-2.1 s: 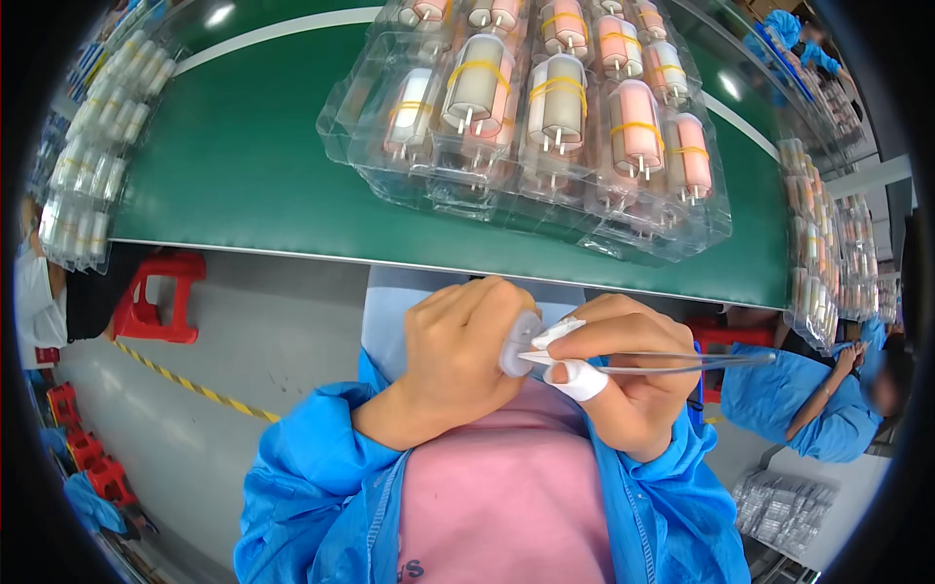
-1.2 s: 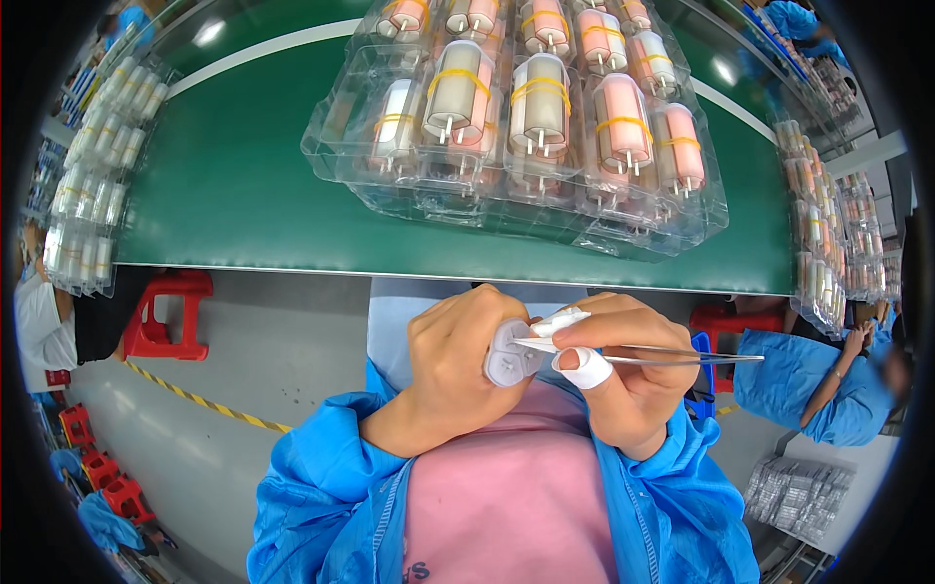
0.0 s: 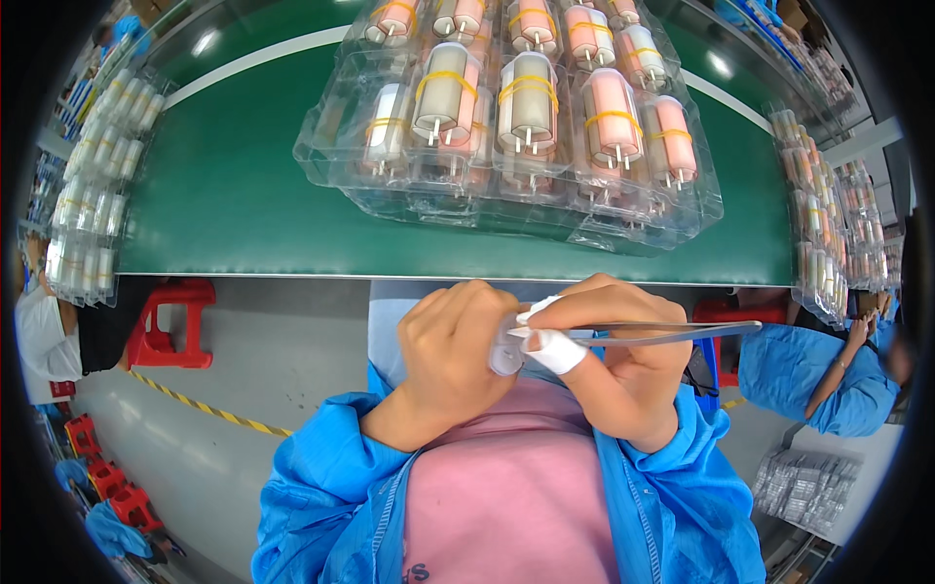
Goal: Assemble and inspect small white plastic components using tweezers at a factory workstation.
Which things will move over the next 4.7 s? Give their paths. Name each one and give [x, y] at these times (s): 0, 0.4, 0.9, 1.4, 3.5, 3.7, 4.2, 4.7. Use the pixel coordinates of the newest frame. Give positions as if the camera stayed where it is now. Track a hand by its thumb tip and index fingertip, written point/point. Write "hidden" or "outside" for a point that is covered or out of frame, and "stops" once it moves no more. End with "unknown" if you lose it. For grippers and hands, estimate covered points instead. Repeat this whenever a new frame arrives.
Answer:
metal tweezers: [636, 333] [642, 346] [639, 356] [634, 362] [641, 360] [644, 354] [638, 354] [637, 359]
rubber-banded bundle of three plastic components: [504, 345] [511, 330] [517, 348] [517, 353] stops
left hand: [528, 324]/[515, 313] [542, 345]/[525, 304] [553, 360]/[539, 332] [557, 359]/[538, 333] [550, 353]/[537, 333] stops
right hand: [540, 344]/[541, 325] [555, 348]/[564, 321] [552, 369]/[561, 341] [545, 371]/[553, 352] [557, 361]/[563, 339] stops

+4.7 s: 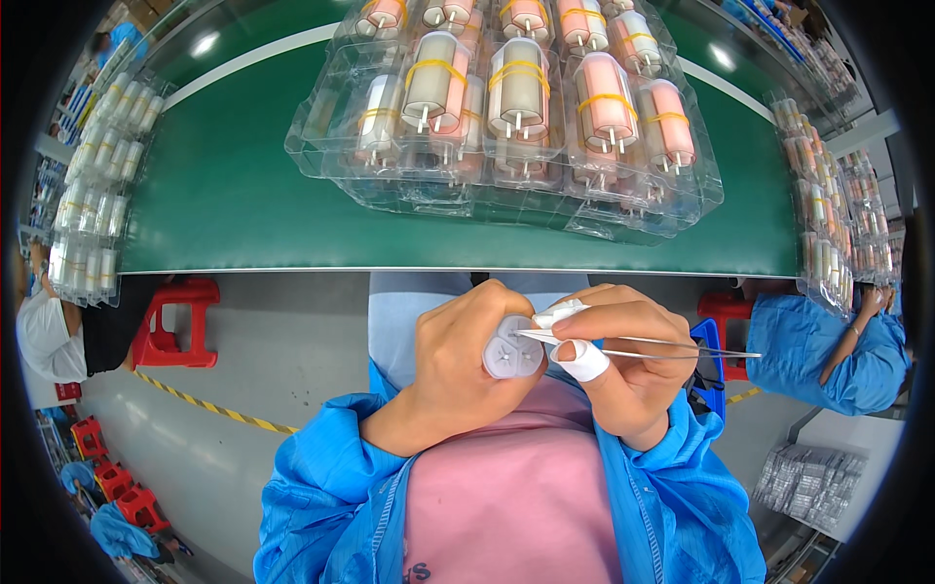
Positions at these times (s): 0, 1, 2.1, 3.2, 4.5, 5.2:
metal tweezers: [637, 347] [644, 342] [658, 344] [642, 351] [635, 342] [634, 350]
rubber-banded bundle of three plastic components: [511, 349] [511, 349] [535, 313] [520, 344] [515, 341] [513, 339]
left hand: [543, 345]/[530, 322] [546, 347]/[531, 326] [552, 341]/[533, 282] [550, 340]/[540, 319] stops
right hand: [554, 346]/[558, 324] [559, 347]/[564, 324] [569, 356]/[582, 317] [548, 358]/[554, 335] stops

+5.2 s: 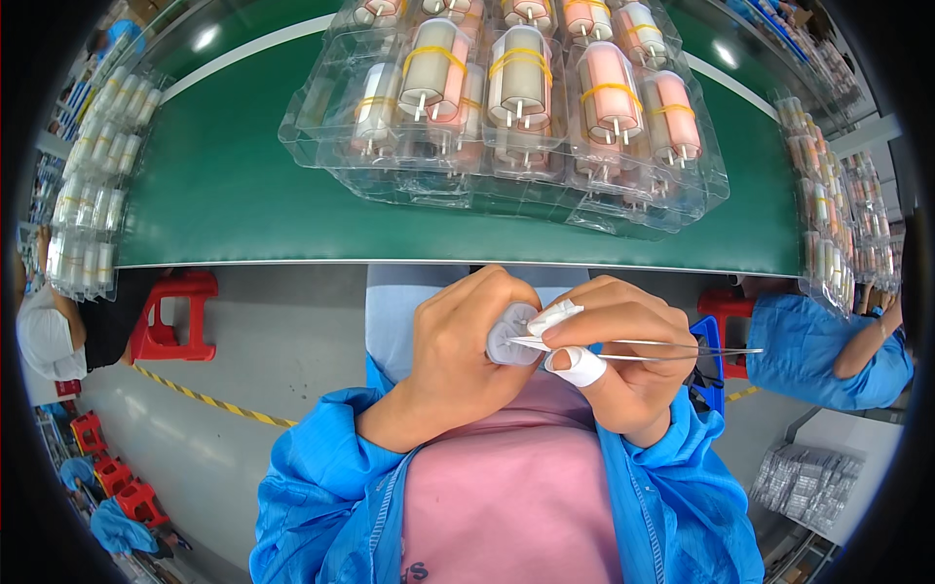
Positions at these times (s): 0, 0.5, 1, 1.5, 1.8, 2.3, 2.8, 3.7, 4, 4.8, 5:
metal tweezers: [636, 349] [630, 353] [634, 331] [635, 350] [617, 386] [645, 342] [642, 352] [640, 348] stops
rubber-banded bundle of three plastic components: [511, 336] [509, 334] [509, 332] [513, 337] [519, 331] [524, 318] [519, 352] stops
left hand: [545, 334]/[533, 312] [541, 333]/[529, 311] [534, 326]/[522, 310] [541, 334]/[529, 314] [532, 331]/[528, 303] [556, 347]/[536, 290] [563, 356]/[543, 325] [551, 356]/[540, 328] [553, 356]/[540, 326] [551, 355]/[541, 320] [553, 348]/[538, 322]

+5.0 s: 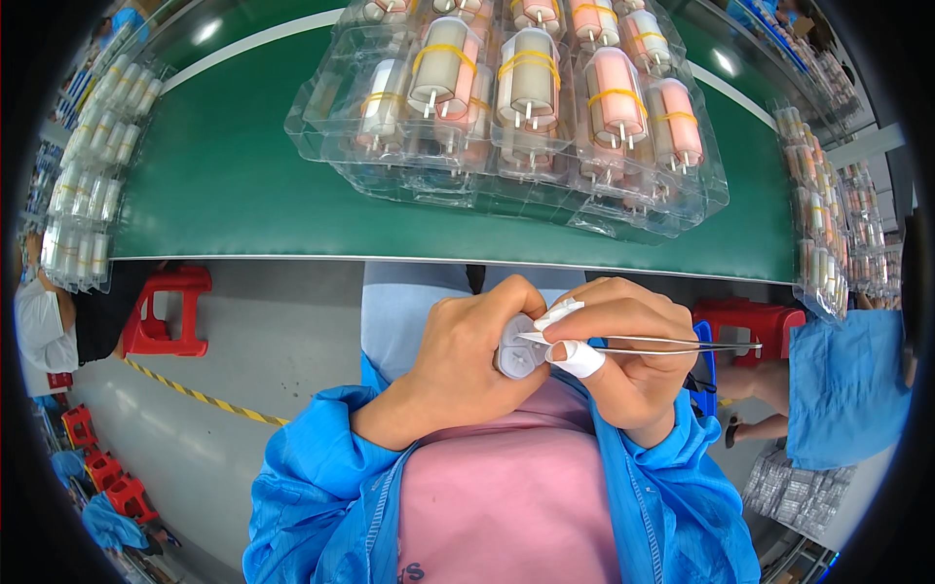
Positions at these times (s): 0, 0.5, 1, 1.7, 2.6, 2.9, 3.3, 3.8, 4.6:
metal tweezers: [640, 345] [609, 387] [654, 341] [647, 386] [637, 361] [641, 368] [628, 348] [631, 354] [637, 352]
left hand: [552, 349]/[538, 322] [543, 344]/[534, 316] [550, 359]/[542, 325] [573, 376]/[544, 339] [550, 365]/[544, 330] [557, 372]/[552, 336] [544, 361]/[539, 329] [551, 365]/[540, 334] unknown
right hand: [550, 348]/[552, 331] [538, 349]/[539, 329] [558, 348]/[571, 322] [550, 385]/[553, 354] [541, 361]/[545, 343] [547, 372]/[548, 344] [540, 360]/[540, 336] [540, 358]/[547, 341] [546, 358]/[553, 341]

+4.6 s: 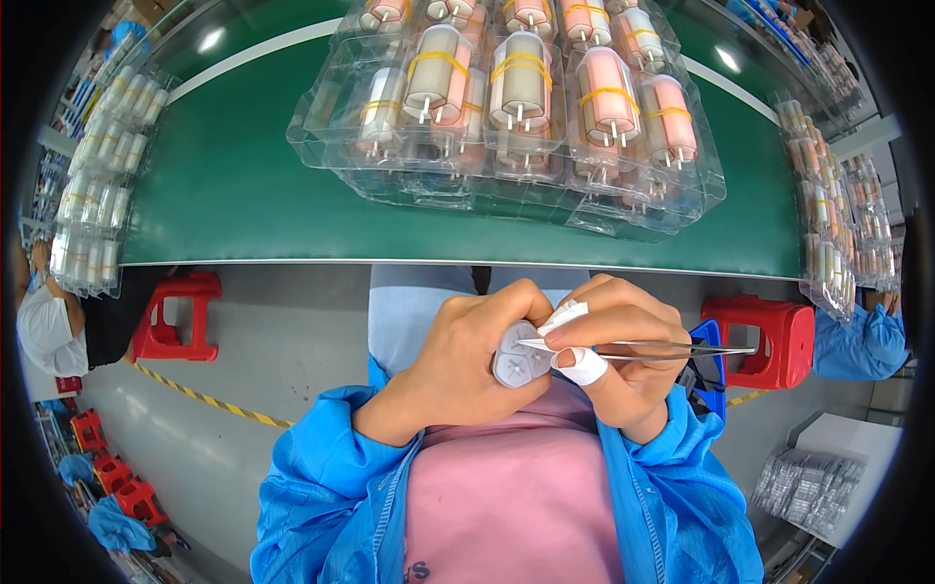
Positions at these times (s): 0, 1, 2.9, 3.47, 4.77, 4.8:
metal tweezers: [636, 349] [670, 354] [647, 388] [724, 368] [638, 278] [644, 281]
rubber-banded bundle of three plastic components: hidden [510, 342] [524, 361] [456, 330] [356, 75] [356, 75]
rubber-banded bundle of three plastic components: [437, 73] [437, 73] [437, 73] [437, 73] [483, 314] [487, 324]
right hand: [545, 356]/[550, 339] [583, 362]/[599, 330] [545, 390]/[567, 360] [659, 380]/[672, 328] [589, 275]/[596, 256] [592, 277]/[599, 256]

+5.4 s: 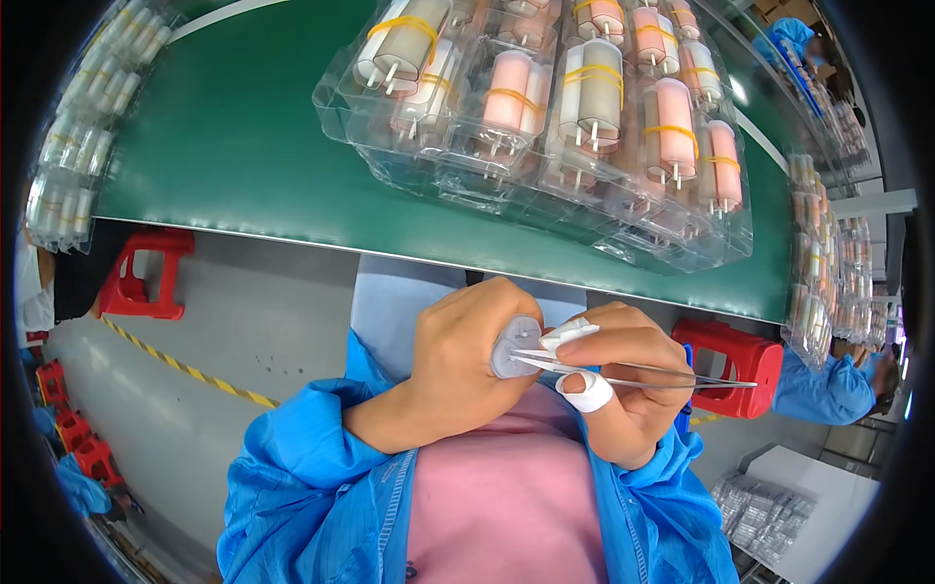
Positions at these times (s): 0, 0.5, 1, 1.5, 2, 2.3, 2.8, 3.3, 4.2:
right hand: [546, 381]/[563, 347] [543, 373]/[560, 343] [542, 371]/[556, 344] [544, 373]/[557, 346] [544, 365]/[551, 348] [536, 366]/[545, 344] [539, 371]/[553, 349] [543, 367]/[553, 342] [554, 352]/[562, 331]

